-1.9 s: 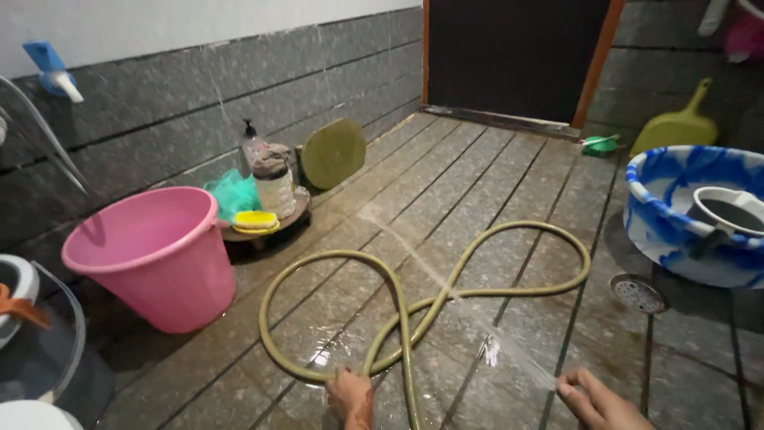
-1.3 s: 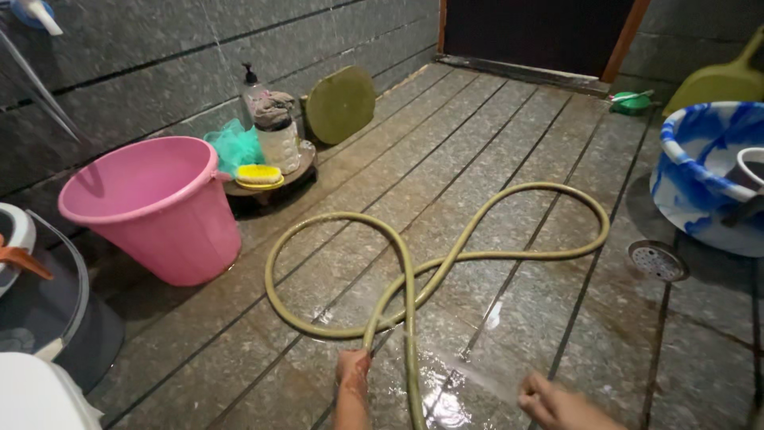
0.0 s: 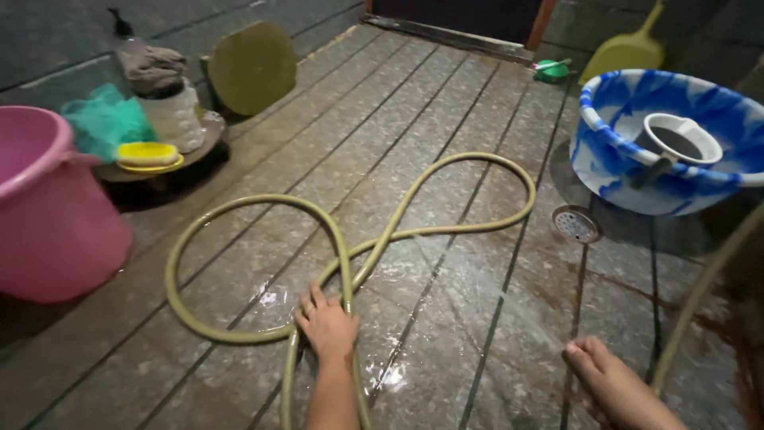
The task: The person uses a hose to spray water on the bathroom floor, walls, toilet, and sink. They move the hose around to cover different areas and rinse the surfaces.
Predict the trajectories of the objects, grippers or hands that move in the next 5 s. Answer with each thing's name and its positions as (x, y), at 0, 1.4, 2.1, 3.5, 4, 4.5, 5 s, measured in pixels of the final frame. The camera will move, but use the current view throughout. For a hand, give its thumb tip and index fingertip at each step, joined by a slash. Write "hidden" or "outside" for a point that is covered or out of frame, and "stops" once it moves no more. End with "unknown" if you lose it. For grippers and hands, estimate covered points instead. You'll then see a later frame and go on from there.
olive green hose: (346, 281) (347, 264) (347, 266) (342, 263) (339, 273) (338, 281) (333, 285)
left hand: (355, 316)/(335, 299) (358, 279)/(342, 274) (359, 281)/(342, 278) (357, 274)/(347, 287) (348, 287)/(342, 295) (268, 323)/(261, 319) (220, 327)/(224, 327)
right hand: (566, 352)/(569, 357) (572, 330)/(571, 338) (607, 318)/(600, 323) (447, 379)/(453, 370) (420, 378)/(428, 370) (394, 391)/(401, 384) (377, 392)/(385, 387)

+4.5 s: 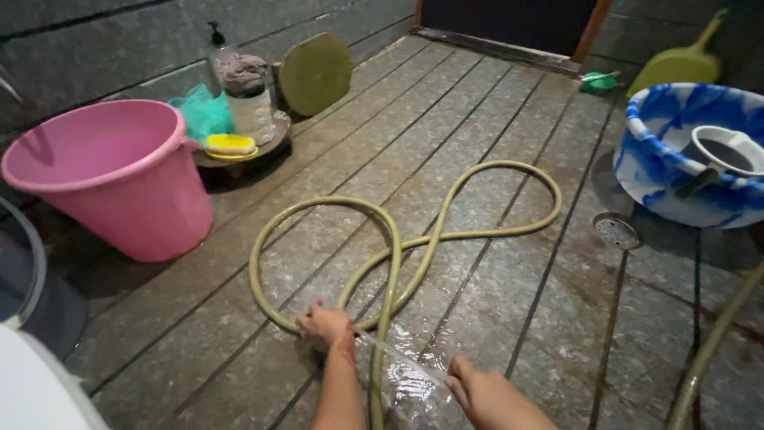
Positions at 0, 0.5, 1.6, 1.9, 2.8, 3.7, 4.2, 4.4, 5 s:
olive green hose: (394, 275) (389, 278) (381, 290) (388, 291) (401, 286) (413, 282) (412, 281) (411, 282) (416, 286)
left hand: (325, 309)/(318, 306) (281, 310)/(283, 311) (371, 316)/(363, 324) (364, 313)/(360, 329) (393, 305)/(383, 294) (414, 307)/(403, 288) (428, 310)/(419, 295) (433, 312)/(425, 295) (440, 313)/(432, 297)
right hand: (449, 380)/(455, 374) (436, 376)/(442, 374) (477, 389)/(481, 390) (465, 398)/(472, 397) (615, 386)/(613, 392) (658, 390)/(653, 396) (691, 406)/(685, 416) (694, 415)/(687, 427) outside

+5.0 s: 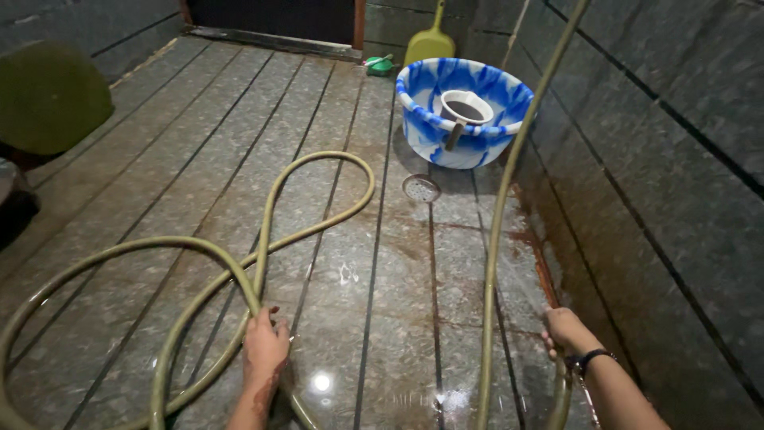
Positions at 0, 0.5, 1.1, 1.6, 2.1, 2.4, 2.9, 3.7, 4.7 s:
olive green hose: (253, 302) (266, 284) (284, 241) (555, 93) outside hidden hidden hidden hidden
left hand: (284, 320)/(273, 306) (294, 305)/(286, 292) (380, 176)/(371, 161) outside outside outside outside outside unknown
right hand: (546, 308)/(543, 323) (587, 324)/(578, 343) (634, 230)/(633, 254) outside outside outside unknown

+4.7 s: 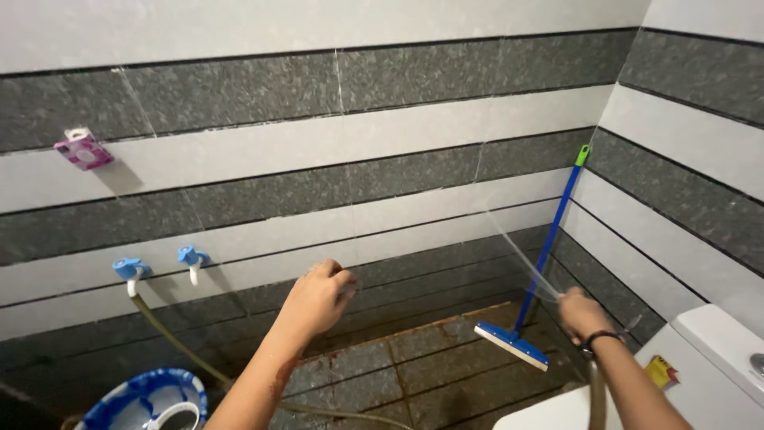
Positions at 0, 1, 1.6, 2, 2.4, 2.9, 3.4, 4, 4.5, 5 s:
olive green hose: (597, 394) (594, 398) (574, 424) outside (582, 427) outside outside (479, 362) (445, 333) (403, 320)
left hand: (351, 293)/(349, 281) (355, 308)/(353, 296) (367, 314)/(366, 303) (360, 322)/(360, 311) (360, 328)/(357, 317) (370, 330)/(369, 321) (369, 332)/(367, 324) (467, 344)/(448, 323) (451, 384)/(442, 348) (394, 367)/(391, 333)
right hand: (560, 292)/(567, 306) (563, 299)/(570, 313) (530, 322)/(538, 324) (496, 341)/(497, 338) (550, 338)/(554, 340) (566, 357)/(569, 363) (525, 369)/(525, 375) (458, 276)/(452, 285) (449, 222)/(448, 245) (395, 234)/(408, 244)

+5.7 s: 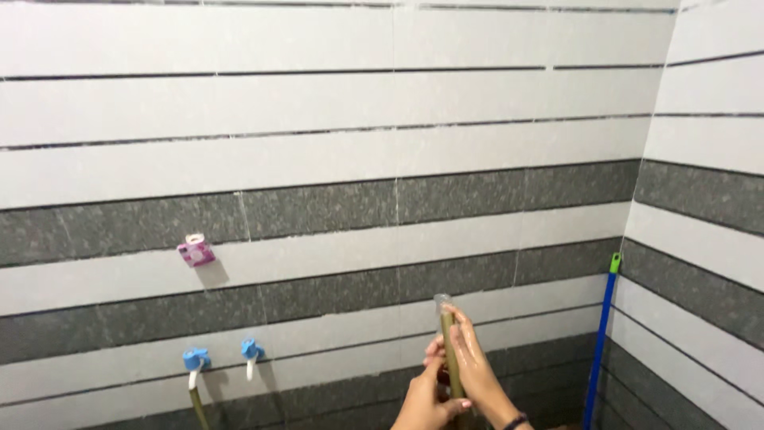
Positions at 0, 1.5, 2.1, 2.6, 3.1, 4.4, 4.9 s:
olive green hose: (454, 364) (576, 389) (681, 415) outside outside outside outside
left hand: (472, 407)/(455, 361) (462, 340)/(452, 342) (500, 344)/(489, 345) (566, 346)/(552, 345) (625, 361)/(611, 359) (581, 351)/(567, 348) (551, 353)/(537, 351)
right hand: (455, 329)/(445, 312) (565, 305)/(557, 312) (691, 317)/(678, 330) outside outside (704, 359)/(694, 374) (617, 356)/(614, 376)

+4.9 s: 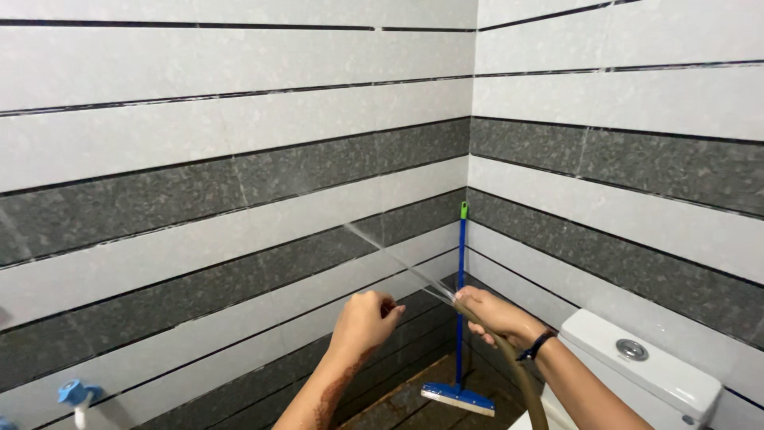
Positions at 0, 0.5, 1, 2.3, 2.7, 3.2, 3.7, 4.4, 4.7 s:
olive green hose: (523, 380) (526, 380) (583, 407) outside outside outside outside outside outside
left hand: (402, 309)/(392, 309) (378, 317)/(366, 318) (400, 319)/(389, 319) (384, 350)/(377, 351) (363, 354)/(355, 356) (323, 372)/(316, 378) (273, 408)/(265, 415) outside outside
right hand: (458, 295)/(458, 312) (485, 293)/(485, 306) (550, 314)/(550, 325) (527, 372)/(527, 387) (494, 375)/(494, 386) (451, 389)/(452, 399) (396, 409)/(398, 417) outside outside

